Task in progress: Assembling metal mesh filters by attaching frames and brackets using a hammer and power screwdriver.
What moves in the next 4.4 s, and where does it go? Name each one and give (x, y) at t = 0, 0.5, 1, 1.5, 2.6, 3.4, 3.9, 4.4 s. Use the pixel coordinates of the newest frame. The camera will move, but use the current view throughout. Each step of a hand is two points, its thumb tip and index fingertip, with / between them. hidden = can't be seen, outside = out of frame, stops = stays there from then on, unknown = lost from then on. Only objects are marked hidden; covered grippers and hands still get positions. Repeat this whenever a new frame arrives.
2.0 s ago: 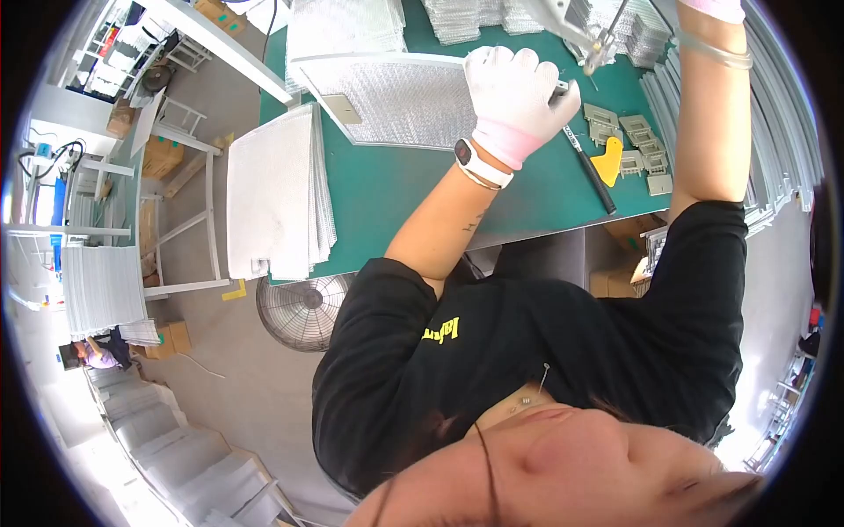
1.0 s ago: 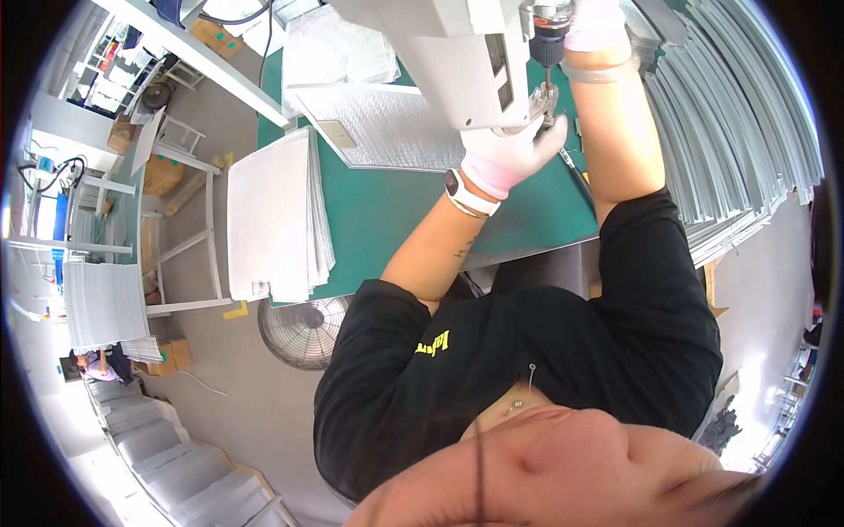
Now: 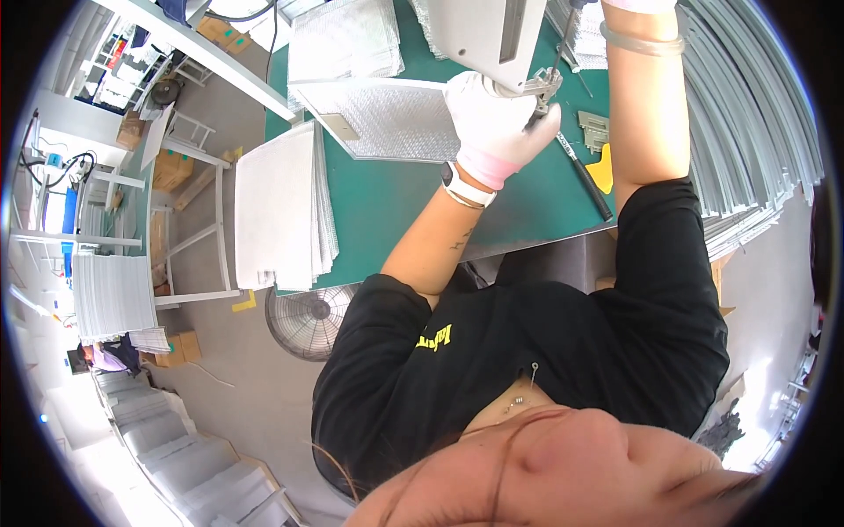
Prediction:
framed metal mesh filter: (402, 120) (396, 119) (399, 116) (398, 121) (421, 197) (532, 277) (535, 287) (548, 286)
power screwdriver: (561, 13) outside (560, 17) hidden (595, 26) (588, 108) (578, 143) (602, 116)
gray tool support arm: (477, 45) (473, 38) (466, 37) (524, 49) (488, 64) (455, 176) (447, 198) (486, 181)
left hand: (545, 108)/(540, 99) (547, 103)/(541, 101) (553, 108)/(545, 94) (543, 119)/(528, 99) (490, 274)/(480, 267) (517, 260)/(497, 256) (523, 269)/(511, 254) (537, 274)/(533, 252)

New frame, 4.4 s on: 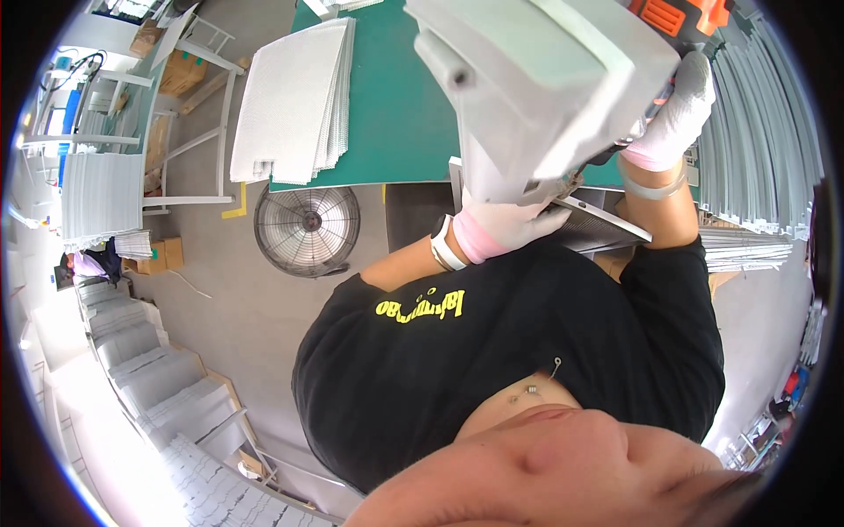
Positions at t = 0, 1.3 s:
framed metal mesh filter: (574, 224) (507, 105)
left hand: (564, 208)/(566, 182) outside

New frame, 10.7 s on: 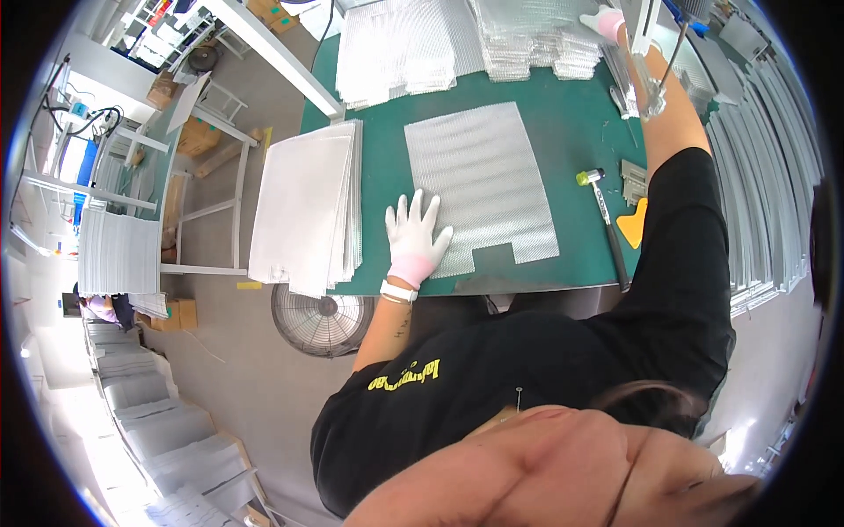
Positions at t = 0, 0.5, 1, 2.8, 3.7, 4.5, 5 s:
notched metal mesh sheet: (534, 18) (548, 13) (551, 23) (474, 189) stops
notched metal mesh sheet: hidden hidden hidden hidden hidden (455, 130) (472, 151)
left hand: (448, 230)/(435, 197) (449, 224)/(438, 195) (442, 216)/(434, 193) (448, 231)/(412, 203) (446, 232)/(428, 199) (358, 224)/(372, 195) (406, 212)/(407, 190)
right hand: (592, 10)/outside outside outside (538, 225)/(543, 199) (519, 131)/(529, 116) (544, 162)/(533, 133) (567, 201)/(558, 167)

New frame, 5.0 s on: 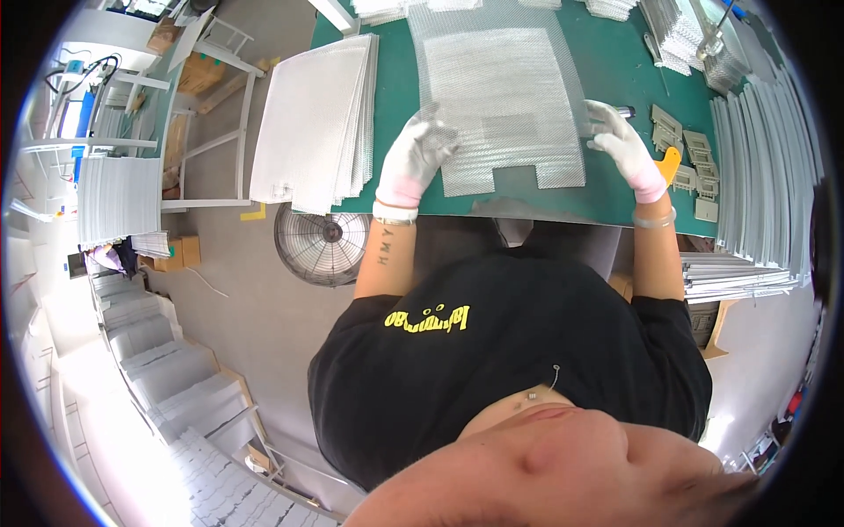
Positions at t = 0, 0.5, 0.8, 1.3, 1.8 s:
notched metal mesh sheet: (498, 69) (476, 64) (466, 81) (468, 97) (515, 132)
left hand: (423, 125)/(425, 105) (441, 124)/(427, 95) (441, 143)/(406, 114) (422, 164)/(400, 134) (470, 194)/(432, 155)
right hand: (595, 134)/(588, 100) (577, 89)/(581, 47) (558, 113)/(561, 68) (563, 129)/(565, 92) (584, 176)/(591, 141)

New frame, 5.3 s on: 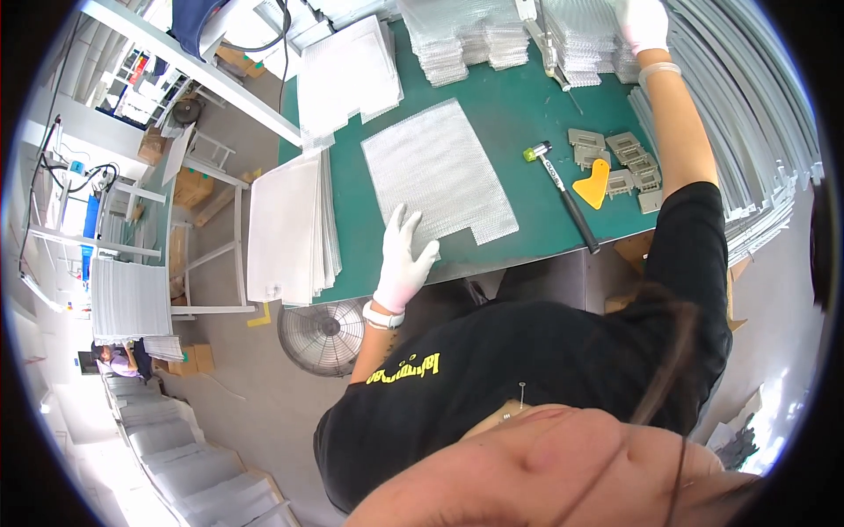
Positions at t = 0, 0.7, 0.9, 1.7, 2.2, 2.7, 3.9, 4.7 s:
notched metal mesh sheet: hidden (387, 140) (431, 180) (438, 182) (437, 184) (439, 183) (452, 213) (450, 223)
left hand: (436, 246)/(418, 215) (404, 213)/(393, 184) (416, 253)/(379, 223) (424, 226)/(392, 202) (426, 229)/(395, 204) (419, 226)/(390, 195) (448, 277)/(456, 276) (467, 291)/(481, 294)
right hand: outside (518, 178)/(541, 117) (524, 222)/(530, 166) (501, 199)/(501, 173) (501, 204)/(501, 181) (558, 150)/(560, 134) (488, 281)/(481, 276) (506, 270)/(502, 277)

